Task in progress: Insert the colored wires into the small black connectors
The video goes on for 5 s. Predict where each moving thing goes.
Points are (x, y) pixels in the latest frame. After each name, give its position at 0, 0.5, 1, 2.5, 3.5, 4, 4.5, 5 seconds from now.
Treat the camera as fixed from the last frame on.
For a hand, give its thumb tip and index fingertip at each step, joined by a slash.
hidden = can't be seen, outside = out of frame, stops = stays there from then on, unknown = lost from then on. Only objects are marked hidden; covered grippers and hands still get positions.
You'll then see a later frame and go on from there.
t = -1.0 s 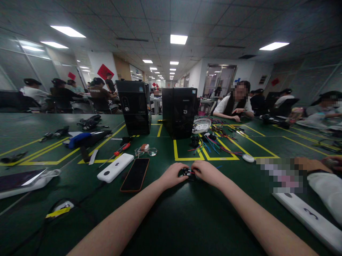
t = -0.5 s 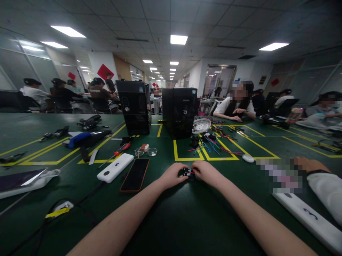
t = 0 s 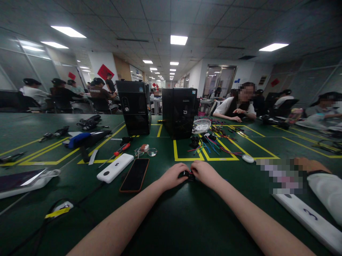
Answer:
small black connector with colored wires: (189, 175) (188, 175) (188, 174) (188, 173) (185, 171) stops
left hand: (188, 178)/(191, 174) (188, 178)/(191, 173) (188, 178)/(191, 174) (187, 178)/(190, 167) (184, 168)/(185, 167) (184, 168)/(185, 166) (185, 174)/(186, 166) (184, 175)/(186, 166)
right hand: (193, 169)/(192, 172) (193, 169)/(192, 172) (193, 169)/(192, 173) (197, 172)/(192, 175) (191, 172)/(188, 172) (190, 172)/(186, 171) (187, 170)/(185, 171) (191, 165)/(188, 166)

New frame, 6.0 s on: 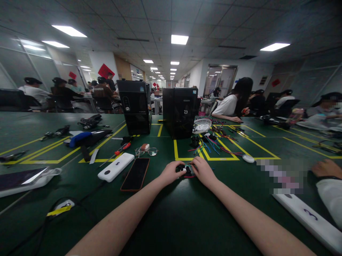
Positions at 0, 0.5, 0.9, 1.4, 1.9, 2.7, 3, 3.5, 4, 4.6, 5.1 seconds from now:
small black connector with colored wires: (187, 170) (182, 169) (184, 172) (184, 171) (189, 173) (186, 172) (185, 170) (187, 168) (210, 160) (236, 161) (236, 160)
left hand: (185, 172)/(185, 166) (183, 170)/(184, 162) (186, 175)/(188, 165) (187, 177)/(188, 163) (186, 176)/(187, 161) (183, 170)/(183, 158) (182, 169)/(183, 159) (183, 172)/(184, 160) (184, 172)/(187, 160) (184, 173)/(187, 160) (185, 173)/(187, 164)
right hand: (192, 165)/(190, 166) (186, 177)/(184, 176) (189, 169)/(187, 168) (188, 168)/(187, 169) (192, 162)/(191, 163) (195, 186)/(191, 183) (191, 175)/(187, 177) (191, 170)/(190, 160) (211, 162)/(214, 160) (243, 154)/(246, 153) (240, 157)/(237, 155)

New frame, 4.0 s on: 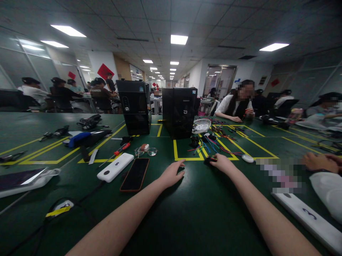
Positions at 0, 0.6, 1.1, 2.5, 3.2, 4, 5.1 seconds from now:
small black connector with colored wires: (209, 160) (235, 161) (235, 160) (234, 161) (237, 160) stops
left hand: (184, 172)/(186, 160) (184, 173)/(186, 160) (184, 173)/(186, 164) (184, 173)/(187, 167) stops
right hand: (211, 162)/(213, 159) (242, 154)/(245, 153) (239, 157)/(236, 155) (238, 161)/(233, 157) (244, 158)/(242, 156) (246, 159)/(243, 158) (245, 155)/(242, 153)

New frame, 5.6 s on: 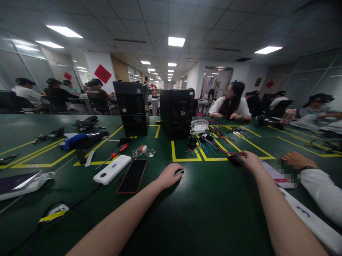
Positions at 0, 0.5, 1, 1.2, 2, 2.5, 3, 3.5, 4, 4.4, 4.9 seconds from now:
small black connector with colored wires: (235, 159) (234, 159) (231, 159) (218, 161) (184, 175) (184, 174) (185, 175) (183, 173) stops
left hand: (182, 174)/(185, 170) (182, 174)/(185, 171) (182, 174)/(185, 171) (182, 174)/(185, 171) (186, 180)/(187, 172) (185, 180)/(187, 171) (186, 179)/(185, 171) (185, 172)/(184, 169) (181, 168)/(183, 165) (181, 167)/(183, 169) (184, 176)/(184, 168)
right hand: (241, 156)/(238, 154) (240, 159)/(237, 158) (235, 158)/(233, 158) (221, 159)/(220, 160) (190, 172)/(188, 174) (189, 174)/(185, 174) (194, 172)/(185, 171) (191, 172)/(184, 173) stops

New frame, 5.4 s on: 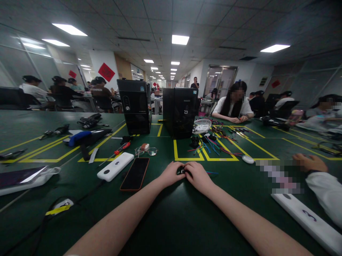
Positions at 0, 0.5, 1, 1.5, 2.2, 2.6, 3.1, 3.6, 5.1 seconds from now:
right hand: (187, 173)/(184, 172) (188, 170)/(186, 171) (191, 165)/(188, 165) (184, 177)/(183, 176) (189, 168)/(187, 168) (185, 174)/(184, 174) (191, 167)/(189, 167) (191, 167)/(189, 168) (192, 172)/(189, 171)

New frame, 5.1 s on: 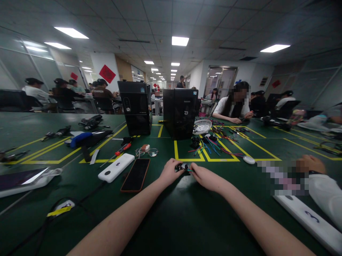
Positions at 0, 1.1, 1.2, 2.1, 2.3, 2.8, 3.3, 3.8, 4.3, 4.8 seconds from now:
small black connector with colored wires: (184, 169) (239, 165) (238, 165) (239, 163) (238, 162) (240, 161) stops
left hand: (183, 171)/(183, 164) (186, 174)/(189, 169) (186, 174)/(189, 170) (186, 174)/(188, 172) stops
right hand: (192, 173)/(190, 172) (247, 154)/(249, 157) (246, 155)/(247, 156) (243, 161)/(239, 160) (242, 163)/(238, 162) (244, 156)/(243, 158) (245, 158)/(244, 157) (243, 161)/(241, 160) (247, 156)/(247, 159) (247, 162)/(243, 161)

